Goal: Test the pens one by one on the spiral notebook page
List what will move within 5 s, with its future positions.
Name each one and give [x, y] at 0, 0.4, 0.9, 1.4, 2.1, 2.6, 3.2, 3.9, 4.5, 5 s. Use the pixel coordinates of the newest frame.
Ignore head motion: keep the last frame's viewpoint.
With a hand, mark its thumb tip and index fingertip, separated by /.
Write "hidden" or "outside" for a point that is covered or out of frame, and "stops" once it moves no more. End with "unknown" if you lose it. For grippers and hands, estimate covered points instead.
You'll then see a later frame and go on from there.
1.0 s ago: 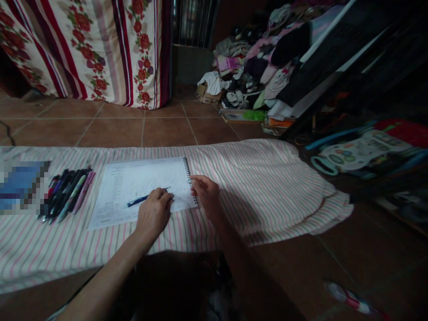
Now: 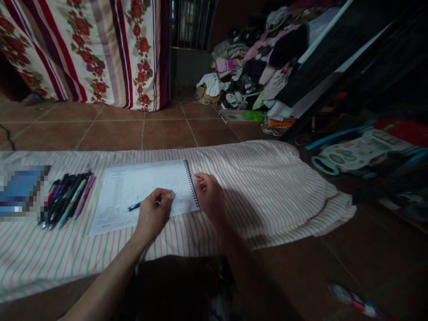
blue pen with red grip: [138, 205] [138, 205] [138, 205] [138, 205] [138, 205] [138, 205] [138, 205] [138, 205] [148, 197] [147, 198]
small silver pen tip cone: [173, 194] [169, 192] [168, 189] [165, 191] [170, 186] hidden hidden hidden [175, 185] [175, 185]
left hand: [172, 195]/[171, 200] [168, 192]/[167, 196] [171, 189]/[168, 191] [168, 192]/[166, 191] [168, 198]/[170, 187] [164, 194]/[165, 189] [151, 191]/[153, 188] [148, 191]/[152, 189] [146, 197]/[150, 193] [147, 201]/[151, 198]
right hand: [198, 181]/[195, 176] [180, 188]/[175, 187] [171, 190]/[167, 188] [169, 191]/[165, 189] [172, 187]/[168, 185] [177, 184]/[173, 181] [178, 186]/[174, 183] [180, 185]/[173, 183] [191, 179]/[183, 175] [187, 180]/[180, 177]

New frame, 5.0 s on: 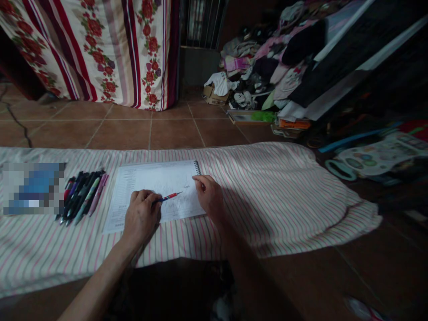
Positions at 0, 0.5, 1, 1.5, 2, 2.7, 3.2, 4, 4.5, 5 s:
thin white ink refill: hidden hidden hidden [182, 187] [185, 186] [186, 180] [188, 182] [179, 187] [177, 191] [174, 195]
right hand: [199, 182]/[191, 179] [190, 183]/[185, 181] [182, 186]/[179, 186] [186, 182]/[183, 185] [200, 176]/[196, 181] [202, 174]/[198, 176] [202, 177]/[199, 177] [193, 180]/[188, 178] [178, 191]/[174, 190] [178, 192]/[177, 196]

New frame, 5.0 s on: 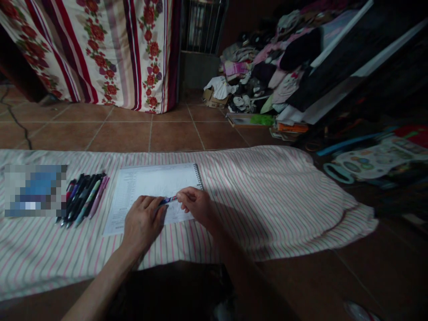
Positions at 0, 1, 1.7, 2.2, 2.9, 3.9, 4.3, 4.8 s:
blue pen with red grip: [162, 202] [155, 197] [154, 200] [159, 206] [149, 191] [153, 192] [157, 193] [185, 210]
thin white ink refill: [174, 198] [191, 188] hidden hidden [189, 186] [185, 189] [187, 186] [190, 180]
left hand: [164, 206]/[164, 199] [149, 203]/[156, 195] [157, 199]/[162, 189] [160, 202]/[165, 194] [151, 187]/[150, 185] [157, 190]/[156, 188] [163, 193]/[161, 190] [192, 203]/[188, 205]
right hand: [178, 195]/[177, 199] [201, 188]/[198, 184] [188, 189]/[181, 184] [187, 189]/[180, 184] [201, 184]/[195, 180] [198, 186]/[194, 184] [197, 185]/[195, 184] [200, 183]/[198, 181]

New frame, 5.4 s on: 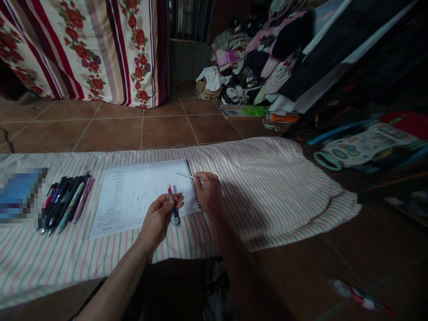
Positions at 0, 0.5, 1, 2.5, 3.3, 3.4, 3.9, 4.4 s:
blue pen with red grip: [174, 206] [172, 205] [170, 205] [166, 203] [159, 201] [157, 200] [158, 197] [161, 199]
left hand: [175, 199]/[176, 198] [172, 199]/[173, 198] [170, 199]/[172, 197] [167, 197]/[170, 197] [164, 194]/[164, 195] [164, 194]/[162, 195] [164, 196]/[165, 194] [168, 202]/[168, 193]
right hand: [197, 179]/[193, 177] [192, 182]/[189, 181] [192, 184]/[188, 182] [191, 183]/[188, 182] [195, 178]/[189, 175] [194, 178]/[189, 175] [203, 168]/[199, 169] [200, 170]/[196, 173]

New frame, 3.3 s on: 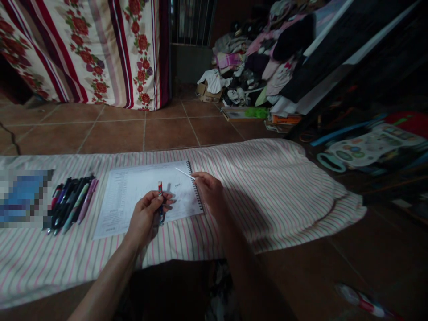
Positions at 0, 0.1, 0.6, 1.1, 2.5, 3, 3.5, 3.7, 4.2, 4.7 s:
thin white ink refill: [187, 174] [186, 175] [190, 175] [188, 180] [182, 185] [177, 187] [176, 189] [175, 187] hidden hidden
left hand: [167, 196]/[166, 196] [167, 195]/[165, 196] [167, 197]/[167, 195] [171, 203]/[171, 195] [170, 204]/[173, 196] [168, 202]/[172, 195] [166, 201]/[171, 196] [165, 200]/[169, 196] [161, 197]/[161, 193] [159, 197]/[160, 193]
right hand: [197, 179]/[191, 177] [196, 179]/[191, 177] [205, 169]/[201, 170] [202, 172]/[197, 174] [181, 186]/[178, 187] [179, 187]/[178, 186] [178, 186]/[176, 189] [177, 186]/[175, 184] [186, 183]/[182, 181] [182, 185]/[177, 181]

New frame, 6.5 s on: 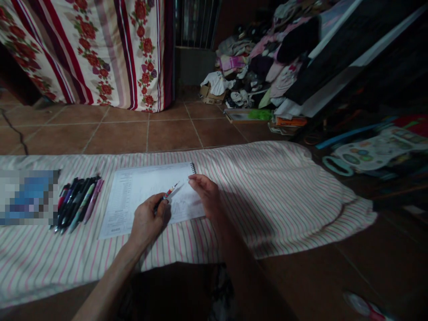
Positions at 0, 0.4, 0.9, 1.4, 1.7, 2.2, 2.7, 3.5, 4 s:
small silver pen tip cone: [189, 178] [188, 182] [186, 183] [185, 184] [184, 185] [184, 186] stops
right hand: [190, 182]/[189, 179] [191, 181]/[189, 179] [188, 182]/[186, 180] [187, 183]/[185, 181] [187, 183]/[184, 182] [186, 185]/[184, 183] [186, 186]/[182, 184] [184, 187]/[181, 187] [185, 189]/[181, 189]

